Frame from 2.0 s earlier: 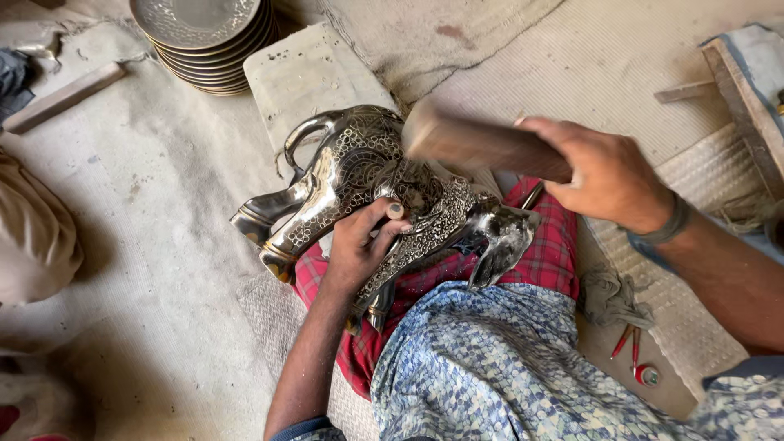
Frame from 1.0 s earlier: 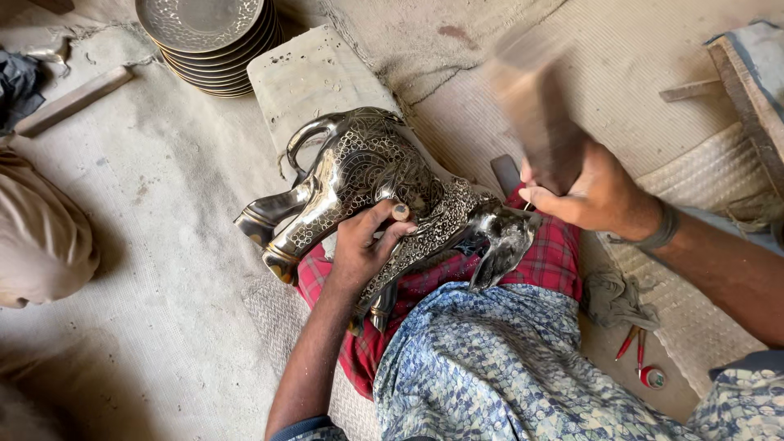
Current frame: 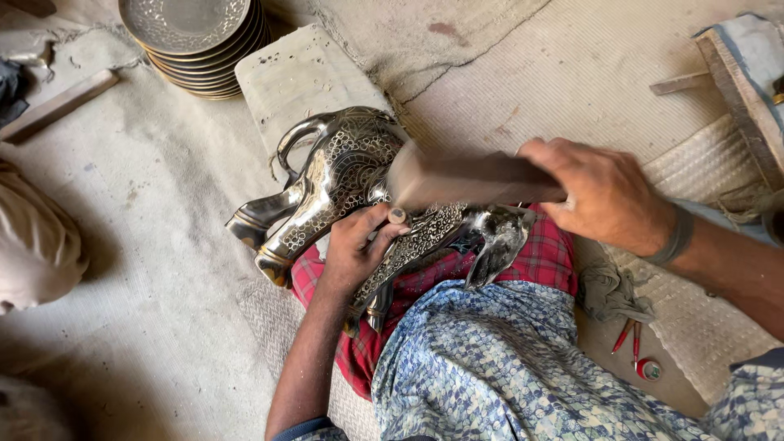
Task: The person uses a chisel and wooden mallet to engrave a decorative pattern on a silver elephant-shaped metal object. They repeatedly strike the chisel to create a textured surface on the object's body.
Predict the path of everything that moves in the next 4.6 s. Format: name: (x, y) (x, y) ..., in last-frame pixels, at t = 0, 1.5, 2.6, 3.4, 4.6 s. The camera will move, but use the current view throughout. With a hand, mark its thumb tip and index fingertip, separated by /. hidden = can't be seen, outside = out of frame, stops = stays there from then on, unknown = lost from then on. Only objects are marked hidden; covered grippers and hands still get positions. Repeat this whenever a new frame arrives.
wooden mallet stick: (514, 180) (509, 157) (496, 170) (534, 171) (494, 167)
small orange-handled chisel: (396, 217) (393, 202) (398, 201) (360, 197) (438, 200)
left hand: (405, 229)/(399, 208) (402, 220)/(391, 193) (404, 218)/(397, 188) (376, 217)/(358, 182) (426, 214)/(438, 194)
right hand: (540, 190)/(519, 156) (523, 173)/(504, 131) (535, 168)/(518, 143) (537, 232)/(546, 165) (471, 194)/(481, 178)

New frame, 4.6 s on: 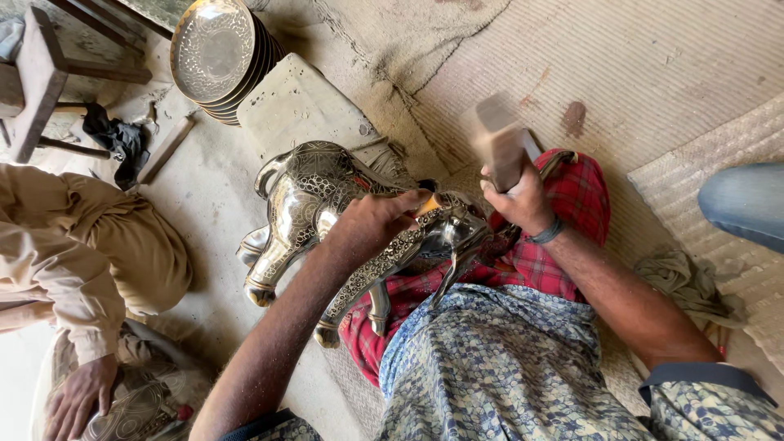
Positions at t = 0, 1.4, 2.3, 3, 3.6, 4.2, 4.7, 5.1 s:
wooden mallet stick: (505, 147) (524, 163) (497, 190) (465, 210) (508, 168) (492, 119) (407, 166) (299, 214)
small orange-handled chisel: (426, 206) (427, 217) (429, 220) (413, 230) (429, 227) (300, 243) (327, 268) (338, 256)
left hand: (414, 224)/(428, 199) (413, 232)/(429, 206) (412, 235)/(425, 217) (412, 236)/(427, 218) (416, 244)/(436, 217) (329, 245)/(302, 230) (344, 261)/(323, 254) (353, 253)/(331, 248)
right hand: (483, 182)/(490, 164) (482, 180)/(490, 163) (478, 190)/(480, 183) (472, 209)/(477, 185) (484, 174)/(492, 160) (488, 166)/(500, 139) (445, 152)/(369, 146) (334, 185)/(244, 223)

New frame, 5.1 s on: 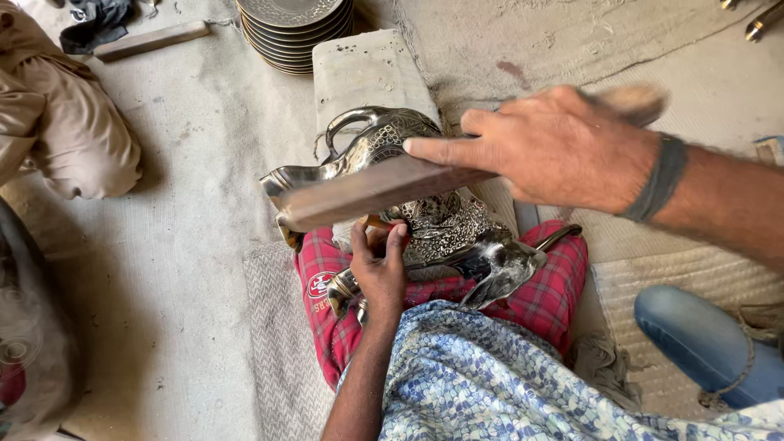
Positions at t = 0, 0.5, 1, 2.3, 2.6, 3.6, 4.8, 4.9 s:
wooden mallet stick: (466, 162) (480, 168) (484, 189) (493, 252) (494, 242) (503, 254) (572, 225) (529, 244)
small orange-handled chisel: (379, 224) (381, 226) hidden (379, 252) (382, 254) (390, 265) (412, 245) (403, 256)
left hand: (398, 228)/(374, 214) (402, 227)/(383, 219) (403, 233)/(384, 222) (407, 246)/(398, 241) (410, 248)/(401, 242) (404, 255)/(398, 243) (423, 253)/(413, 241) (421, 248)/(414, 242)
right hand: (507, 157)/(411, 140) (488, 163)/(415, 144) (500, 194)/(426, 175) (511, 240)/(447, 231) (515, 233)/(465, 217) (527, 232)/(472, 231) (536, 223)/(493, 209) (540, 225)/(501, 217)

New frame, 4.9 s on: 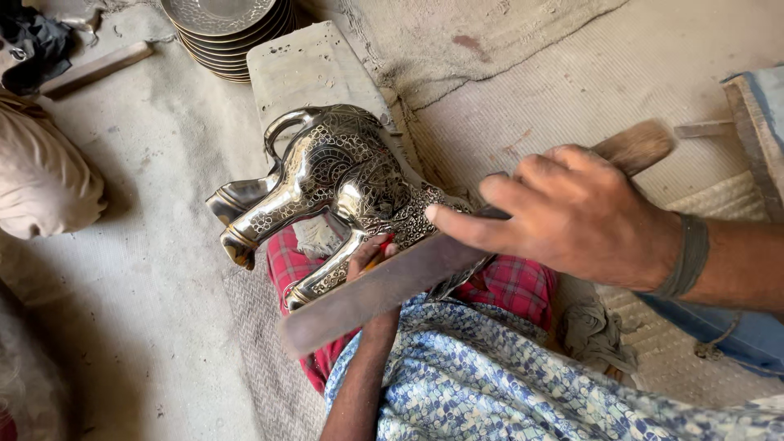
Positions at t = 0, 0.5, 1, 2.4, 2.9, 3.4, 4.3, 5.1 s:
wooden mallet stick: (478, 239) (500, 173) (507, 199) (463, 236) (515, 208) (496, 221) (484, 216) (521, 151)
small orange-handled chisel: (375, 256) (350, 239) hidden (356, 240) (358, 239) (361, 238) hidden (265, 242)
left hand: (392, 246)/(384, 240) (371, 230)/(353, 224) (377, 240)/(366, 234) (374, 237)/(371, 231) (381, 229)/(375, 225) (377, 234)/(368, 228) (390, 234)/(378, 224) (294, 225)/(275, 226)
right hand: (490, 217)/(443, 216) (546, 207)/(508, 147) (479, 199)/(432, 178) (497, 208)/(452, 193) (501, 196)/(465, 179) (511, 198)/(464, 186) (491, 198)/(456, 181) (550, 208)/(551, 135)

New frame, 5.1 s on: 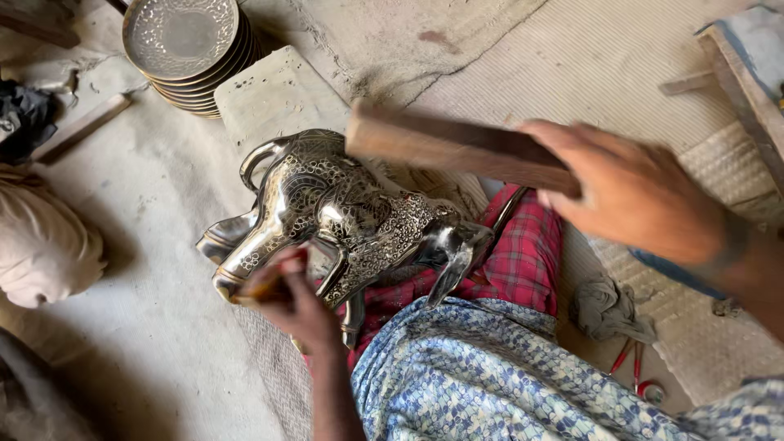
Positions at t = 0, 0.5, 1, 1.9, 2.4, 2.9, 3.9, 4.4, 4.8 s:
wooden mallet stick: (502, 154) (562, 267) (505, 279) (500, 294) (504, 278) (466, 275) (500, 270) (456, 276) (561, 228)
small orange-handled chisel: (267, 283) (419, 227) (437, 244) (439, 244) (438, 244) (429, 242) (418, 245) (406, 245) (349, 257)
left hand: (293, 262)/(275, 265) (411, 246)/(428, 218) (422, 251)/(450, 237) (419, 253)/(449, 238) (415, 250)/(444, 237) (403, 246)/(433, 233) (404, 257)/(423, 235) (391, 254)/(418, 239) (281, 257)/(257, 238)
right hand: (543, 207)/(530, 134) (509, 360)/(504, 296) (459, 356)/(469, 314) (470, 361)/(476, 325) (470, 354)/(487, 311) (468, 349)/(483, 318) (478, 352)/(488, 316) (476, 360)/(490, 324) (521, 311)/(538, 282)

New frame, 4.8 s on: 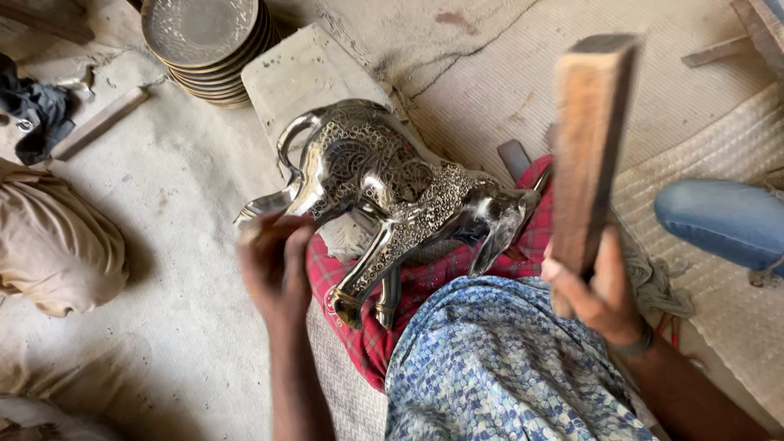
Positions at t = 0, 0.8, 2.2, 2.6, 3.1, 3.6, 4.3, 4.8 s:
wooden mallet stick: (584, 178) (518, 175) (489, 203) (502, 181) (491, 172) (484, 184) (486, 196) (495, 192)
small orange-handled chisel: (371, 229) (268, 263) (365, 240) hidden hidden hidden (365, 260) (374, 242)
engraved silver elephant figure: (390, 190) (372, 194) (364, 222) stops
left hand: (306, 228)/(281, 209) (282, 276)/(263, 262) (379, 243)/(358, 226) (378, 245)/(363, 233) (377, 248)/(367, 238) (376, 251)/(364, 236) (382, 250)/(369, 227) (388, 248)/(373, 223)
right hand: (549, 266)/(564, 236) (493, 256)/(494, 218) (498, 212)/(502, 176) (492, 184)/(462, 153) (492, 169)/(476, 139) (511, 171)/(490, 149) (522, 182)/(499, 162) (518, 193)/(503, 166)

